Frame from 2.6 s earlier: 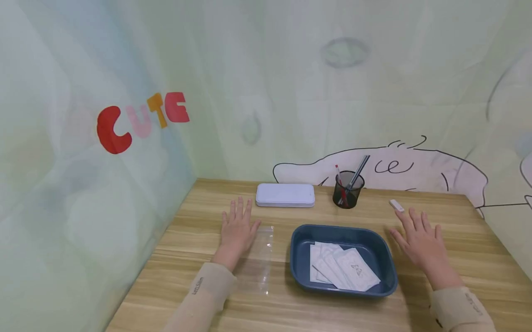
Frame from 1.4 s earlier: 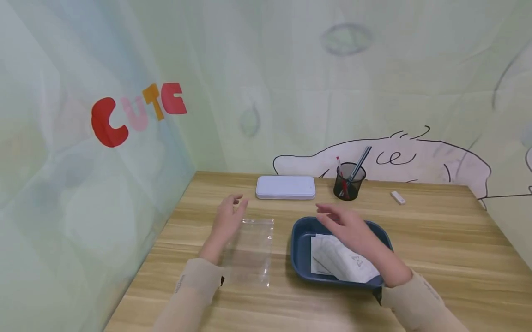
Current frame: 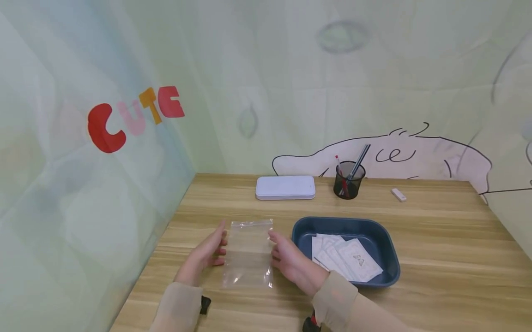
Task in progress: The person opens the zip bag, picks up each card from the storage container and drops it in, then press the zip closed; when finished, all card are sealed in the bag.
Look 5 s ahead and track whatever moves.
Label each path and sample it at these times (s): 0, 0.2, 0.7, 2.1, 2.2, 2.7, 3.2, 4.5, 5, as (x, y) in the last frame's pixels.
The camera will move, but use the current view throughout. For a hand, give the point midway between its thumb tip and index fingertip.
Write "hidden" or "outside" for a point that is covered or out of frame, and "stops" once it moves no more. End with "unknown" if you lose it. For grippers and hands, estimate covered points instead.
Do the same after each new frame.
clear plastic zip bag: (249, 254) (245, 255) (240, 254) (288, 248) (289, 248) (290, 235) (288, 206) (285, 225) (280, 228)
left hand: (216, 226) (214, 227) (218, 231) (277, 218) (280, 218) (282, 206) (303, 228) (305, 239) (304, 233)
right hand: (261, 233) (259, 237) (251, 239) (311, 220) (311, 225) (308, 233) (304, 225) (301, 228) (294, 230)

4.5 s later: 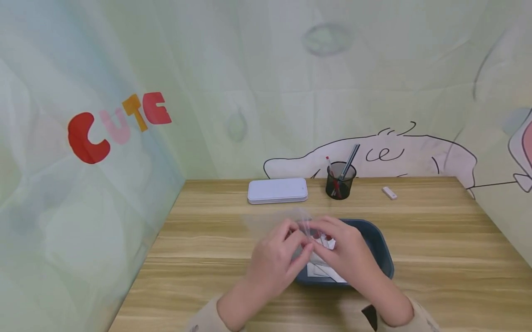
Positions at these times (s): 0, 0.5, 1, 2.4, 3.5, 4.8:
clear plastic zip bag: (278, 231) (273, 234) (272, 235) (256, 246) (257, 244) (260, 240)
white butterfly card: hidden hidden hidden (351, 265) (339, 242) (300, 231)
left hand: (299, 244) (298, 237) (288, 231) (272, 240) (273, 238) (276, 233)
right hand: (295, 232) (287, 236) (304, 231) (336, 251) (331, 225) (314, 234)

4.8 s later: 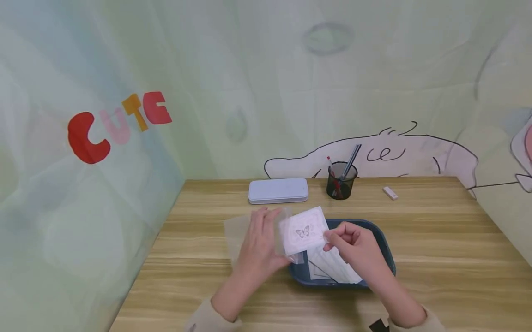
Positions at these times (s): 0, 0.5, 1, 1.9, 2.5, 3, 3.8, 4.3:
white butterfly card: (303, 231) (292, 237) (289, 242) (276, 241) stops
white butterfly card: hidden (358, 263) (358, 263) (347, 262) (347, 262) (352, 263) (357, 255) (334, 235)
right hand: (316, 234) (296, 242) (287, 251) (335, 245) (334, 249) (335, 249) (337, 239) (335, 224)

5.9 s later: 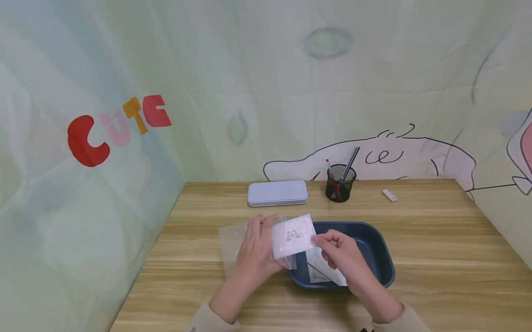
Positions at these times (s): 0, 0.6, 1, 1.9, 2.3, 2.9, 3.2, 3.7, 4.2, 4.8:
white butterfly card: (293, 235) (287, 239) (282, 243) (275, 248) hidden hidden hidden hidden hidden hidden
white butterfly card: (341, 276) (341, 276) (341, 276) (341, 276) (347, 263) (349, 261) (348, 260) (351, 262) (356, 264) (358, 267)
right hand: (303, 239) (291, 243) (280, 247) (317, 241) (329, 253) (332, 255) (333, 255) (336, 253) (337, 254) (345, 250)

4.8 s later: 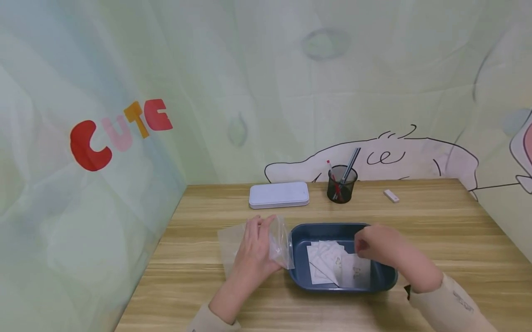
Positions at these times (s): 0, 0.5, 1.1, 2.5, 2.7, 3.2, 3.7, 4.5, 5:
white butterfly card: (356, 271) (329, 232) (305, 233) (285, 244) (284, 245) (241, 253) (238, 254) stops
right hand: (346, 252) (335, 229) (317, 231) (278, 244) (281, 242) (318, 235) (327, 254) (323, 261) (324, 260)

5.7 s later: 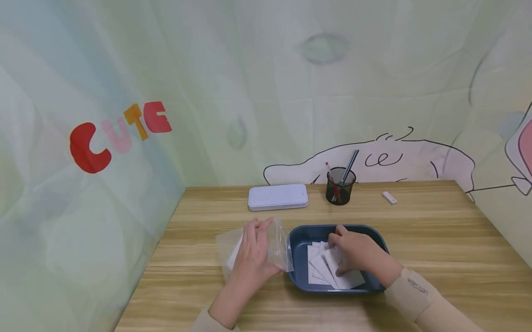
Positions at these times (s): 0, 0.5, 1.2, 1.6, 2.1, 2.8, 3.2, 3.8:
white butterfly card: (345, 267) (351, 271) (342, 243) (323, 232) (300, 238) (285, 243) (280, 246) (243, 254)
right hand: (322, 259) (332, 250) (337, 230) (331, 220) (309, 227) (288, 233) (277, 239) (284, 235)

